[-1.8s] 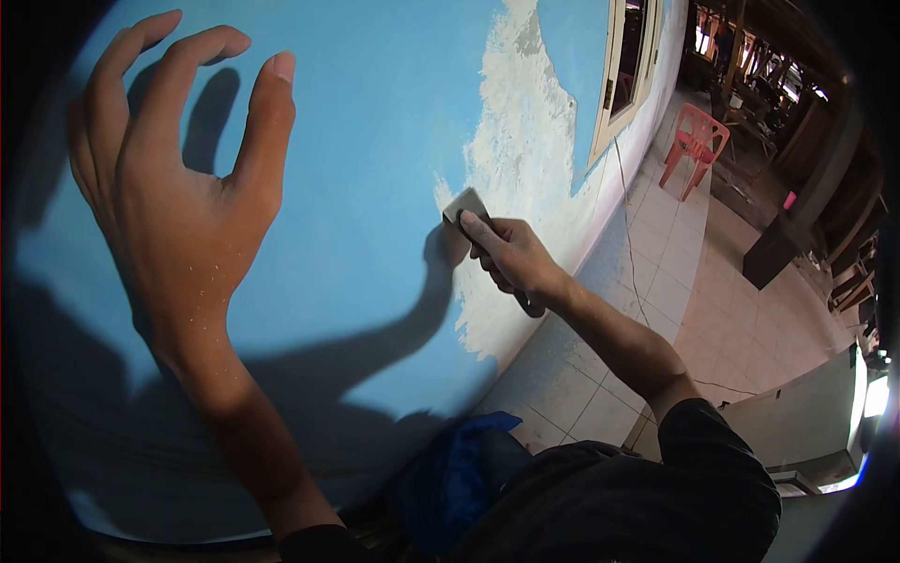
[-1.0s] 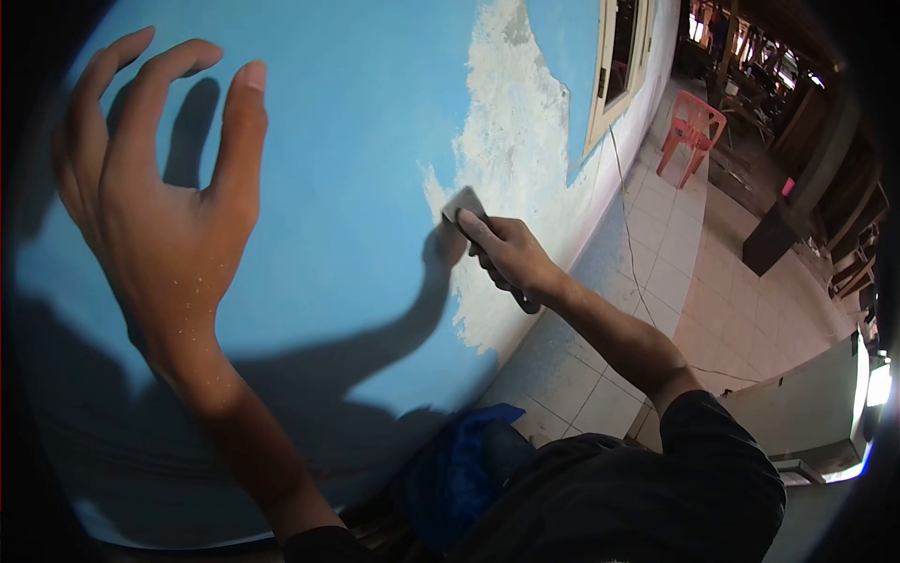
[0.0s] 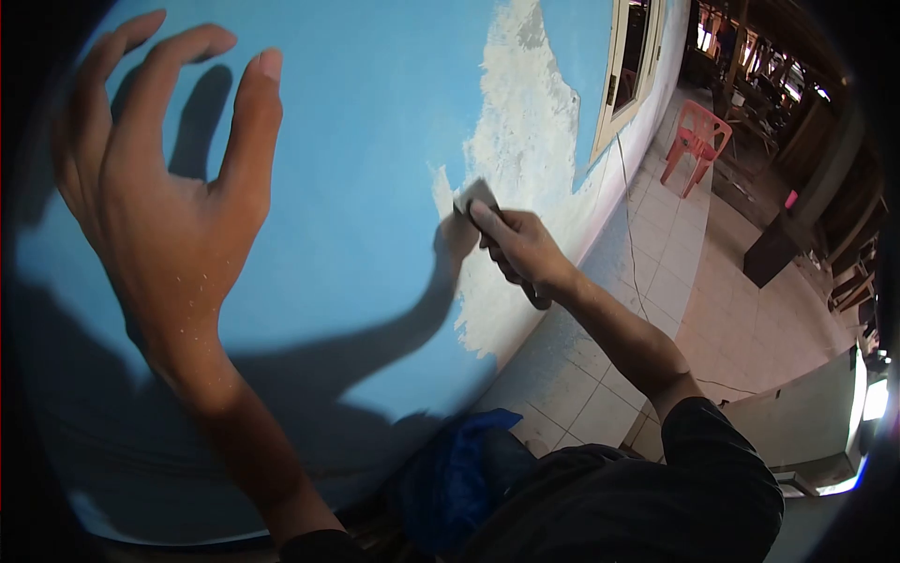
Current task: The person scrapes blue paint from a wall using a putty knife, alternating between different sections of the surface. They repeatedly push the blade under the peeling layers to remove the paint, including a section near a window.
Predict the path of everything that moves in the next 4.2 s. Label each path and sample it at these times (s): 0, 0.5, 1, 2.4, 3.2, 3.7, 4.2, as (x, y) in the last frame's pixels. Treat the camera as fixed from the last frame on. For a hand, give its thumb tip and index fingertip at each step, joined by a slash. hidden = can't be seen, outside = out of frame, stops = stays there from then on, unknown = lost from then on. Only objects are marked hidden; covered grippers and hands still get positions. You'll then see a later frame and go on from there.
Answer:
putty knife with black handle: (498, 238) (490, 215) (488, 214) (504, 239) (503, 226) (511, 228) (511, 212)
right hand: (477, 203)/(484, 247) (468, 179)/(481, 223) (466, 177)/(478, 222) (483, 198)/(494, 237) (481, 182)/(492, 223) (489, 187)/(501, 226) (491, 170)/(501, 211)

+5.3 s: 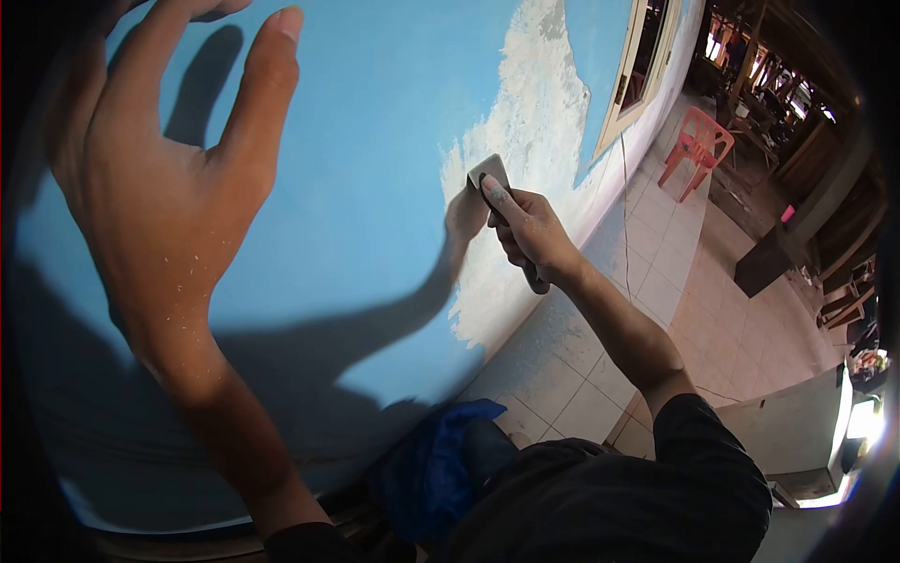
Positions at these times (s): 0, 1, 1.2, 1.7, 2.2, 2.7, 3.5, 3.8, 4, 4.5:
putty knife with black handle: (506, 220) (500, 196) (502, 217) (499, 200) (503, 203) (502, 221) (549, 200) (621, 418) (633, 484) (622, 427)
left hand: (240, 40)/(224, 12) (246, 40)/(233, 9) (240, 35)/(223, 7) (239, 43)/(222, 11) (243, 46)/(227, 16) (242, 43)/(227, 16) (273, 35)/outside (286, 35)/outside (277, 23)/outside (583, 189)/(602, 144)
right hand: (489, 174)/(495, 217) (480, 155)/(488, 203) (480, 170)/(489, 217) (481, 161)/(486, 209) (490, 169)/(491, 213) (489, 183)/(488, 226) (560, 172)/(542, 192) (610, 401)/(612, 396) (634, 484)/(635, 485) (617, 433)/(617, 429)

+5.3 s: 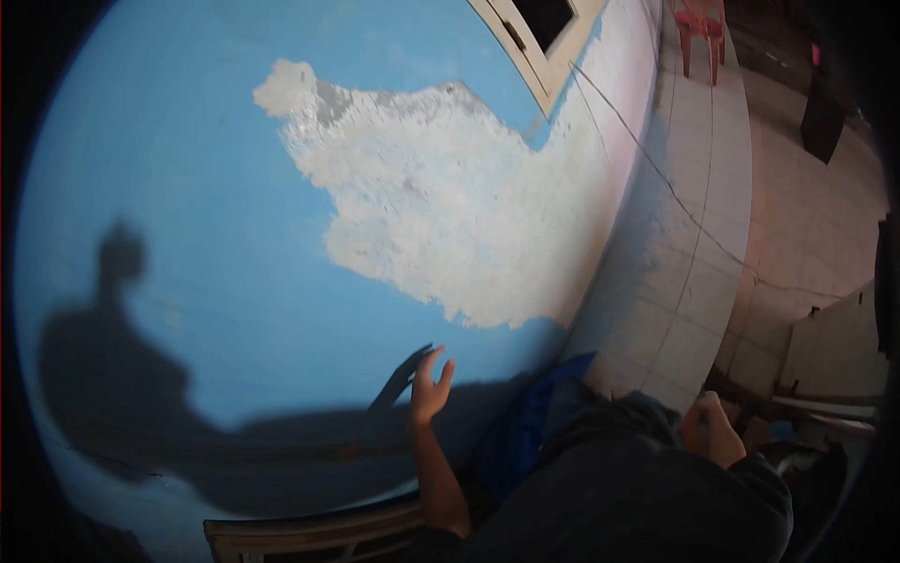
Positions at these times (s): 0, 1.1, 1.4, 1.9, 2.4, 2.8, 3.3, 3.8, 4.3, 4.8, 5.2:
putty knife with black handle: (702, 415) (414, 175) (381, 132) (381, 123) (379, 114) (382, 131) (368, 119) (364, 119) (355, 118) (356, 87) (339, 118)
left hand: (451, 362)/(442, 349) (314, 362)/(325, 363) (324, 369)/(333, 368) (349, 382)/(346, 387) (334, 372)/(334, 379) (337, 369)/(331, 389) (342, 371)/(333, 389) (345, 361)/(339, 374) (345, 358)/(341, 371) (344, 349)/(341, 363) (343, 347)/(341, 362)
right hand: (693, 405)/(698, 403) (427, 200)/(418, 171) (391, 152)/(381, 131) (394, 146)/(384, 127) (393, 140)/(380, 118) (396, 153)/(380, 132) (387, 146)/(368, 125) (386, 149)/(357, 126) (383, 148)/(345, 128) (382, 123)/(349, 104) (364, 132)/(330, 113)

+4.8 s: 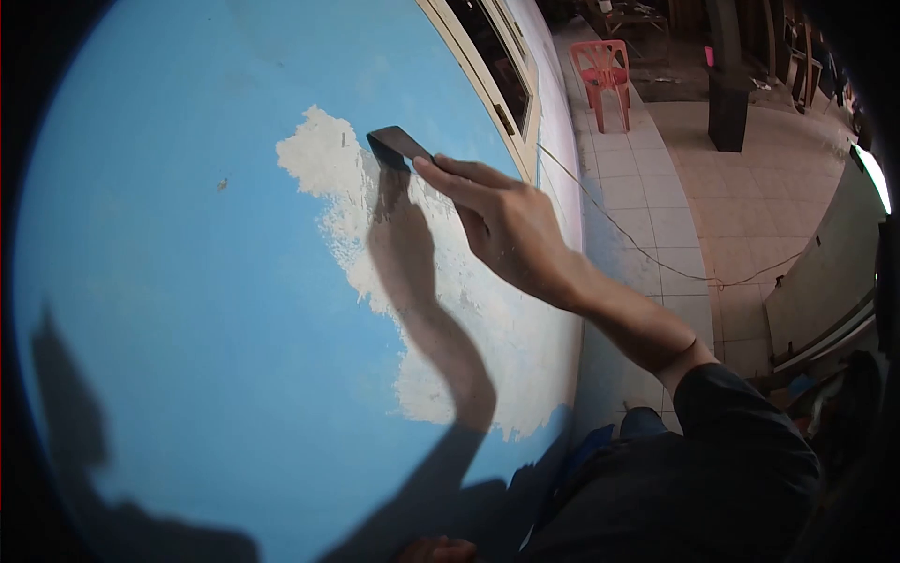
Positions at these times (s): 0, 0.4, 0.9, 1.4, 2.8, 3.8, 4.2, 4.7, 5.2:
putty knife with black handle: (430, 160) (417, 202) (385, 172) (381, 158) (386, 170) (622, 383) (572, 431) (542, 442) (547, 438)
left hand: (457, 519)/(448, 535) (454, 517)/(446, 532) (452, 519)/(444, 533) (453, 523)/(446, 536) (447, 538)/(444, 546) (443, 526)/(454, 515) (450, 517)/(454, 512) (450, 501)/(448, 491) (488, 435)/(467, 440)
right hand: (466, 213)/(423, 183) (455, 224)/(408, 192) (443, 206)/(379, 173) (434, 201)/(373, 167) (439, 187)/(380, 155) (618, 385)/(615, 373) (570, 438)/(563, 426) (542, 455)/(543, 439) (546, 449)/(545, 438)

